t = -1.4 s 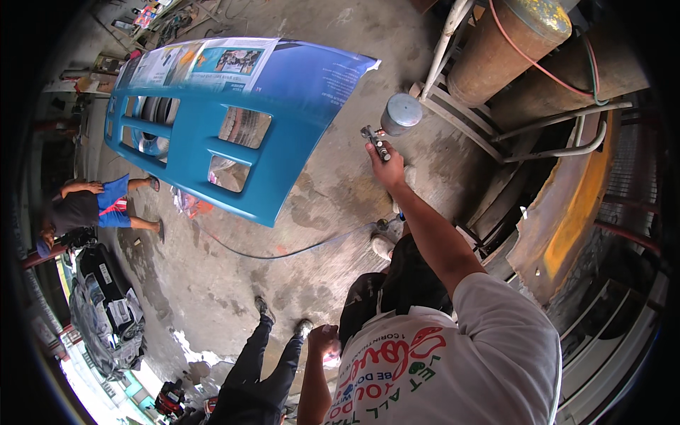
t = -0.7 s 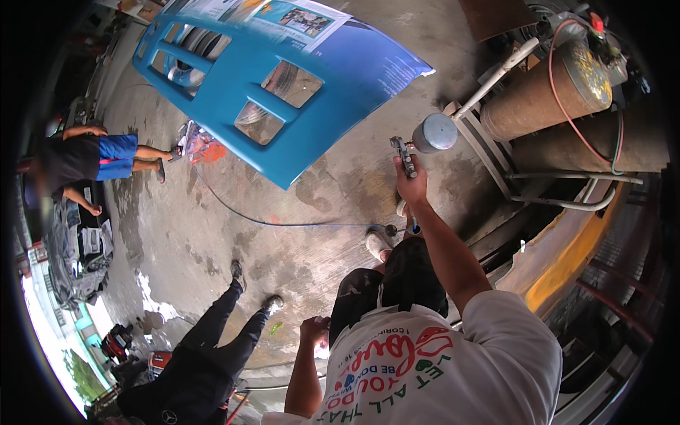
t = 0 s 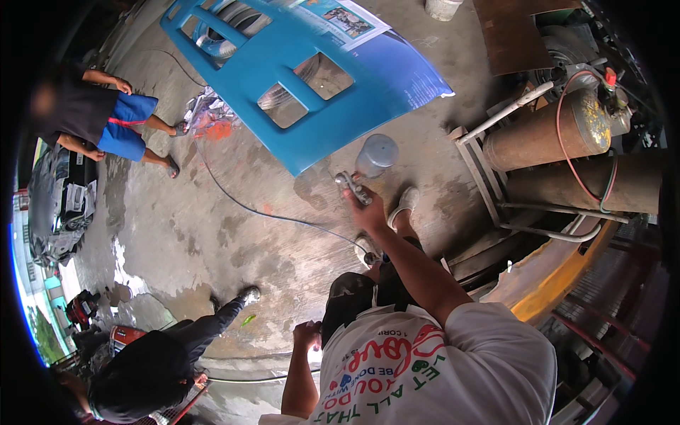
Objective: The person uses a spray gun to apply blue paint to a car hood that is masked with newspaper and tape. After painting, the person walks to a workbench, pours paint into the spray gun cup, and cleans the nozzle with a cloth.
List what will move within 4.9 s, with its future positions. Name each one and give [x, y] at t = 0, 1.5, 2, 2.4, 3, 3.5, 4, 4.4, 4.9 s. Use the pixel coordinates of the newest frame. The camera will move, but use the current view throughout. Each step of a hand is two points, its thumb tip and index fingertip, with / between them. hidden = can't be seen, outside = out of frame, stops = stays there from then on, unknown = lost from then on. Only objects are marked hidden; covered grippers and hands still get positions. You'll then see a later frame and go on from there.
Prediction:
metal spray gun with paint cup: [361, 176] [396, 116] [284, 165] [271, 172] [281, 130] [301, 101] [238, 41] [224, 76] [201, 96]
blue air hose: [283, 218] [246, 212] [200, 209] [172, 194] [210, 185] [217, 147] [201, 106] [207, 121] [182, 147]
crumpled paint-stained cloth: [317, 345] [238, 325] [191, 289] [169, 240] [170, 167] [202, 145] [184, 120] [176, 127] [166, 123]
left hand: [320, 324]/[314, 329] [243, 300]/[239, 302] [196, 272]/[194, 272] [176, 222]/[174, 225] [181, 159]/[178, 158] [213, 145]/[231, 126] [189, 119]/[200, 115] [176, 130]/[188, 130] [168, 128]/[174, 128]
right hand: [347, 191]/[351, 193] [366, 121]/[377, 135] [263, 174]/[277, 179] [250, 166]/[272, 172] [266, 116]/[283, 121] [291, 87]/[303, 92] [227, 39]/[236, 41] [220, 68]/[227, 73] [191, 90]/[200, 95]

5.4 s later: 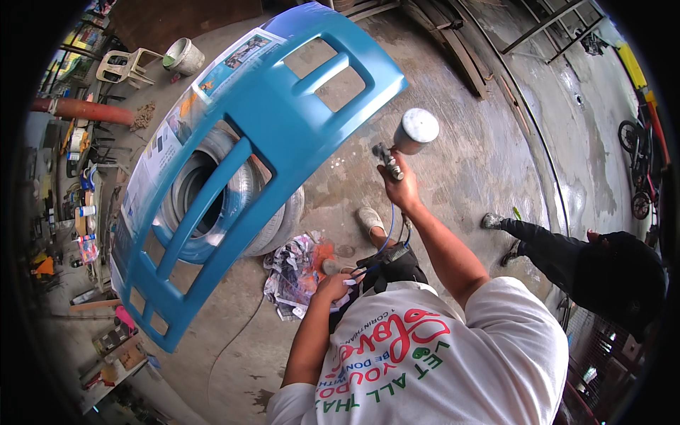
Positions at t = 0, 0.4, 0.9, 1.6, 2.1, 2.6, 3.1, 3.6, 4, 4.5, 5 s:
metal spray gun with paint cup: [398, 151] [303, 246] [217, 326] [188, 266] [165, 275] [164, 276] [182, 273] [250, 187] [213, 159] [183, 180] [146, 244]
blue air hose: [387, 239] [328, 313] [303, 358] [288, 321] [264, 324] [267, 328] [277, 341] [277, 313] [267, 302] [253, 305] [254, 318]
crumpled paint-stained cloth: [345, 289] [313, 336] [311, 388] [279, 344] [267, 345] [266, 346] [268, 339] [269, 332] [263, 332] [255, 332] [259, 340]
left hand: [350, 281]/[350, 282] [316, 327]/[316, 325] [306, 375]/[305, 371] [282, 346]/[281, 338] [269, 345]/[268, 344] [269, 349]/[268, 346] [274, 360]/[273, 349] [269, 334]/[270, 325] [265, 325]/[263, 316] [255, 326]/[254, 317] [262, 343]/[260, 333]
right hand: [381, 167]/[392, 150] [295, 266]/[297, 246] [219, 339]/[216, 326] [191, 287]/[198, 277] [174, 293]/[172, 277] [171, 295]/[171, 280] [186, 291]/[184, 274] [239, 203]/[244, 187] [211, 179]/[215, 161] [179, 199]/[183, 184] [150, 264]/[155, 257]

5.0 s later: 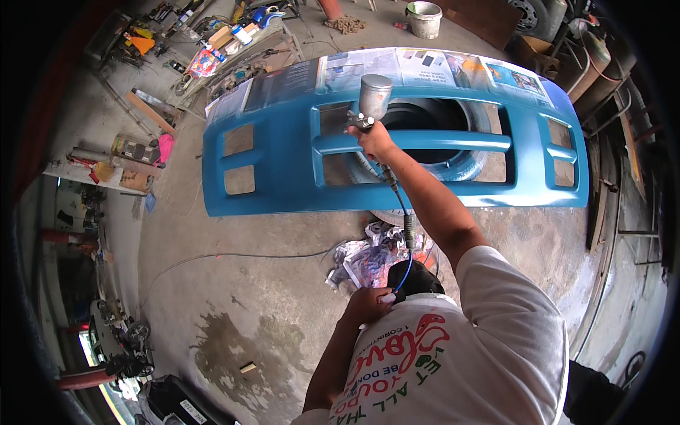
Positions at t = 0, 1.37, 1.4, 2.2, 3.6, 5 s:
metal spray gun with paint cup: [365, 114] [404, 159] [382, 162] [243, 146] [181, 218] [201, 259]
blue air hose: [405, 276] [375, 299] [359, 301] [222, 279] [177, 255] [203, 236]
crumpled paint-stained cloth: [387, 300] [339, 310] [327, 311] [207, 296] [165, 257] [180, 225]
left hand: [393, 305]/[393, 294] [341, 314]/[345, 306] [333, 315]/[337, 307] [206, 299]/[212, 291] [164, 259]/[169, 259] [186, 227]/[189, 227]
right hand: [348, 132]/[355, 133] [383, 174]/[396, 163] [362, 177]/[376, 165] [231, 155]/[242, 149] [177, 218]/[183, 214] [198, 249]/[204, 253]

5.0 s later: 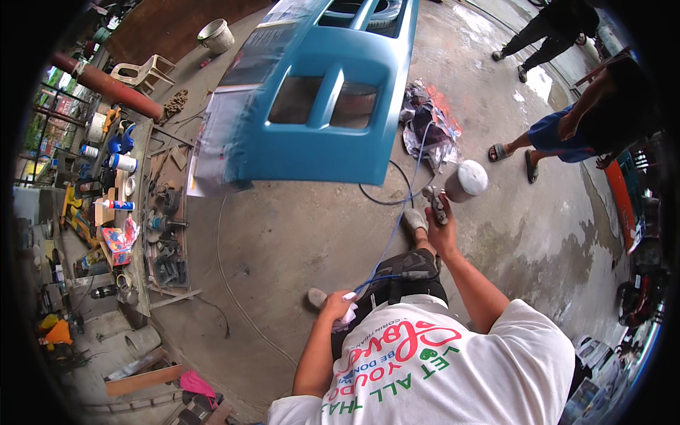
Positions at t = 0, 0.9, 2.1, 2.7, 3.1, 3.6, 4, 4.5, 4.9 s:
metal spray gun with paint cup: [446, 198] [291, 227] [496, 212] outside outside outside outside outside outside
blue air hose: [379, 262] [278, 333] [399, 258] [398, 423] outside outside outside outside outside
crumpled paint-stained cloth: [346, 312] [269, 364] [361, 288] [350, 382] outside outside outside outside outside
left hand: [355, 296]/[354, 295] [271, 351]/[269, 349] [380, 278]/[372, 274] [369, 387]/[366, 385] outside outside outside outside outside
right hand: [428, 208]/[437, 193] [272, 236]/[285, 222] [477, 217]/[492, 203] outside outside outside outside outside outside

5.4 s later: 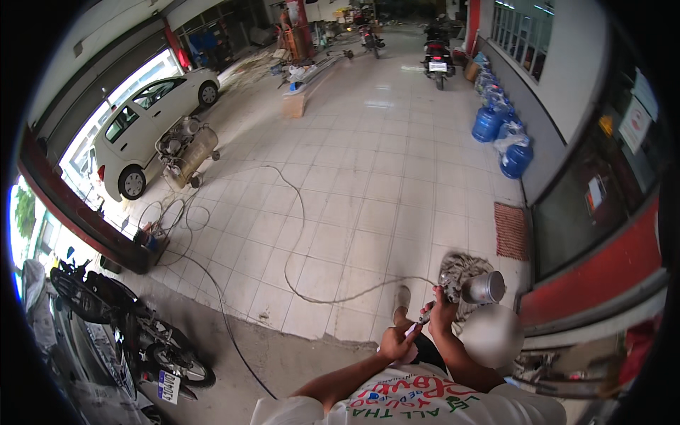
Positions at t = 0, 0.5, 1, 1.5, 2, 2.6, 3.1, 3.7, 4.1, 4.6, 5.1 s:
metal spray gun with paint cup: [463, 290] [418, 138] [412, 82] [415, 52] [398, 41] [401, 31] [400, 28] [403, 25] [407, 23] [413, 24] [400, 16]
blue air hose: [231, 338] [256, 244] [268, 127] hidden hidden hidden hidden hidden hidden hidden hidden
crumpled paint-stained cloth: [407, 346] [394, 160] [379, 80] [384, 57] [381, 55] [373, 46] [385, 25] [402, 13] [397, 16] [397, 21] [389, 19]
left hand: [419, 329]/[417, 326] [403, 165]/[401, 174] [394, 88]/[394, 94] [391, 68]/[387, 71] [381, 63]/[379, 65] [364, 48]/[369, 50] [380, 27]/[382, 29] [402, 18]/[403, 19] [394, 20]/[397, 20] [395, 24]/[397, 26] [387, 32]/[385, 33]
right hand: [440, 288]/[441, 288] [402, 140]/[405, 142] [402, 82]/[403, 86] [408, 51]/[409, 53] [394, 41]/[396, 41] [399, 32]/[399, 31] [398, 29]/[399, 27] [404, 25]/[402, 25] [406, 23]/[406, 23] [411, 24]/[412, 25] [399, 16]/[399, 16]

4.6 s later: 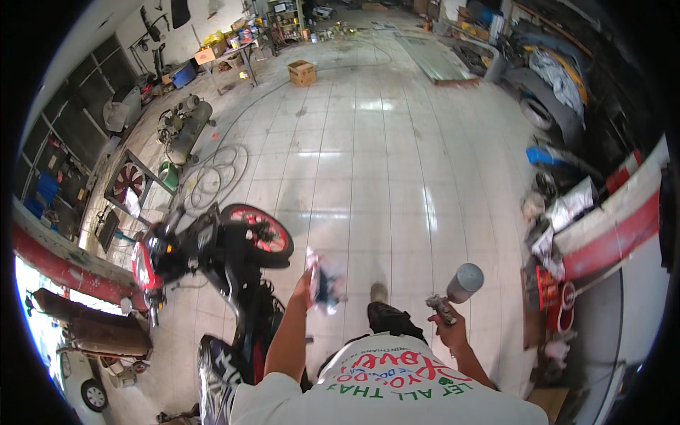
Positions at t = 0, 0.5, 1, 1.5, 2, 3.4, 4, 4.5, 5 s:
metal spray gun with paint cup: [449, 301] [339, 96] [322, 68] [280, 35] [271, 33] [260, 24] stops
crumpled paint-stained cloth: [324, 283] [275, 133] [262, 80] [247, 65] [238, 57] [234, 36] stops
cup with orange-stained paper strainer: hidden hidden hidden [242, 29] [242, 29] [239, 28] [234, 24] [219, 28] [217, 42]
left hand: [315, 265]/[327, 264] [275, 255]/[268, 266] [258, 91]/[256, 94] [239, 116]/[233, 122] [237, 63]/[234, 66] [243, 36]/[237, 36] [239, 30]/[234, 32] [222, 36]/[217, 36] [221, 50]/[217, 51]
right hand: [434, 318]/[442, 298] [333, 106]/[334, 98] [315, 73]/[319, 70] [276, 38]/[278, 37] [267, 36]/[269, 35] [258, 26]/[258, 25] stops

